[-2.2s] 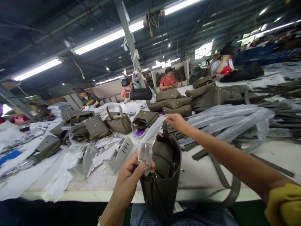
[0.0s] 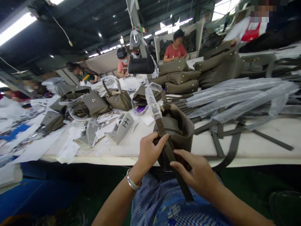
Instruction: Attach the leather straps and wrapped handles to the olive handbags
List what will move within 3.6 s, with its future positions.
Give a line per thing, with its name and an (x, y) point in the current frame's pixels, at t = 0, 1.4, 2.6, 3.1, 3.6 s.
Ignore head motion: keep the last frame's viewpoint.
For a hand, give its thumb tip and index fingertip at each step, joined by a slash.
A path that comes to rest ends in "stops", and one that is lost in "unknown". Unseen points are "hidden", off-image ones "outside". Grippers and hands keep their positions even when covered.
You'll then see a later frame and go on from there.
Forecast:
olive handbag with wrapped strap: (175, 135) (185, 136) hidden (156, 126) (154, 125)
slim metal hand tool: hidden hidden (172, 116) (172, 116) (197, 123)
left hand: (166, 136)/(162, 144) (185, 144)/(181, 145) unknown
right hand: (174, 161)/(173, 155) (187, 149)/(185, 161) (176, 127)/(175, 124) (175, 118)/(173, 116) (184, 123)/(181, 132)

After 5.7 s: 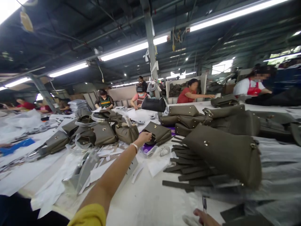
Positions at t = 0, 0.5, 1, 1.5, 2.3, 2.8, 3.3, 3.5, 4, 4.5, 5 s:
olive handbag with wrapped handle: (158, 134) (159, 132) (161, 134) (161, 187) (157, 141) (140, 117) stops
olive handbag with gold clasp: (223, 154) (223, 154) (223, 154) (223, 154) (223, 154) (223, 154) (207, 170) (202, 185) (186, 168) (170, 187) (166, 190)
left hand: (154, 131)/(152, 131) (159, 122)/(157, 122) (162, 140)/(156, 144) outside (152, 124)/(154, 126) (177, 130)/(174, 130) (187, 146)/(184, 145) (175, 156)/(174, 151) (160, 160)/(158, 152) (147, 211)/(143, 189) (139, 204)/(141, 188)

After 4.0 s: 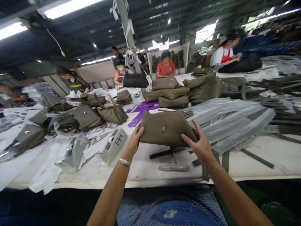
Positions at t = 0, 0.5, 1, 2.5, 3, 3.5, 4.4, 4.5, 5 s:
olive handbag with gold clasp: (166, 128) (153, 145) (149, 147) (156, 146) (160, 144) (152, 144) stops
olive strap in plastic sleeve: hidden hidden hidden hidden hidden (222, 130) (165, 154) (170, 155) (166, 157)
left hand: (143, 126)/(143, 121) (137, 161)/(133, 150) (129, 157)/(130, 148) (154, 142)/(158, 132) (162, 142)/(164, 131) (205, 130)/(200, 115) (160, 160)/(155, 167) (171, 161)/(165, 168) (166, 161)/(156, 169)
right hand: (183, 133)/(193, 119) (169, 146)/(170, 129) (164, 142)/(162, 131) (247, 113)/(246, 107) unknown

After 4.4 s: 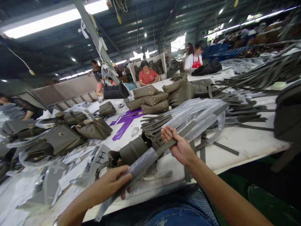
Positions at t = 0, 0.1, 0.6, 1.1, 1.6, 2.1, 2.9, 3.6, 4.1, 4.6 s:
olive strap in plastic sleeve: (140, 166) (145, 167) (141, 170) (140, 167) (136, 173) (134, 179) (130, 184) (124, 189) (88, 156) (104, 145)
left hand: (134, 174)/(133, 183) (144, 173)/(142, 181) (141, 174)/(133, 185) (132, 173)/(138, 170) (123, 186)/(136, 175) (122, 193)/(133, 183) (119, 198)/(128, 187) (126, 184)/(127, 199) (90, 151)/(91, 154) (112, 141)/(107, 145)
right hand: (173, 129)/(169, 127) (172, 131)/(167, 129) (178, 133)/(169, 137) (178, 141)/(175, 138) (174, 150)/(171, 144) (171, 153)/(168, 148) (169, 155)/(168, 151) (174, 148)/(175, 153) (162, 141)/(160, 141) (158, 135)/(156, 136)

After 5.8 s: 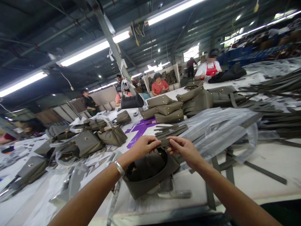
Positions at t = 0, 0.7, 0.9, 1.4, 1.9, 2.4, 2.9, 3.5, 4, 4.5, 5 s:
olive strap in plastic sleeve: (118, 158) (122, 158) (122, 157) (122, 158) (121, 159) (121, 160) (120, 159) (118, 160) (117, 166) (119, 170) hidden
left hand: (162, 142)/(157, 150) (163, 147)/(163, 150) (164, 148)/(164, 149) (158, 146)/(163, 142) (162, 150)/(163, 145) (164, 148)/(166, 143) (160, 143)/(158, 147) (159, 145)/(156, 151) (161, 150)/(158, 154) (160, 153)/(157, 159) (160, 151)/(158, 159)
right hand: (170, 141)/(167, 140) (172, 141)/(169, 142) (172, 141)/(169, 142) (173, 144)/(171, 141) (174, 145)/(172, 142) (172, 145)/(170, 142) (167, 149)/(162, 142) (163, 150)/(162, 146) (163, 155)/(162, 150) (161, 157)/(161, 153) (162, 159)/(161, 153)

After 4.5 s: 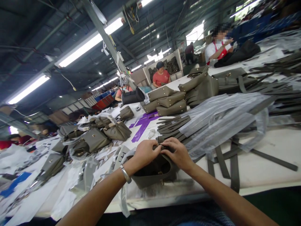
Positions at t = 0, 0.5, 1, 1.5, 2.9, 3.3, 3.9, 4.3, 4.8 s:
olive handbag with gold clasp: (153, 168) (156, 164) (155, 168) (162, 159) (155, 170) (156, 168) (156, 170) (157, 171) (157, 169)
olive strap in plastic sleeve: (122, 163) hidden hidden hidden (132, 162) (132, 161) (133, 163) (134, 163) (132, 160)
left hand: (161, 146)/(158, 151) (161, 144)/(159, 151) (160, 148)/(159, 154) (162, 154)/(164, 146) (169, 162)/(165, 155) (169, 162)/(165, 156) (167, 158)/(162, 159) (167, 160)/(162, 161) (164, 157)/(161, 157)
right hand: (162, 149)/(161, 145) (164, 151)/(162, 146) (163, 154)/(161, 150) (168, 157)/(165, 153) (193, 153)/(192, 152) (193, 150)/(190, 148) (172, 158)/(171, 159) (171, 160)/(171, 157) (179, 181)/(179, 181)

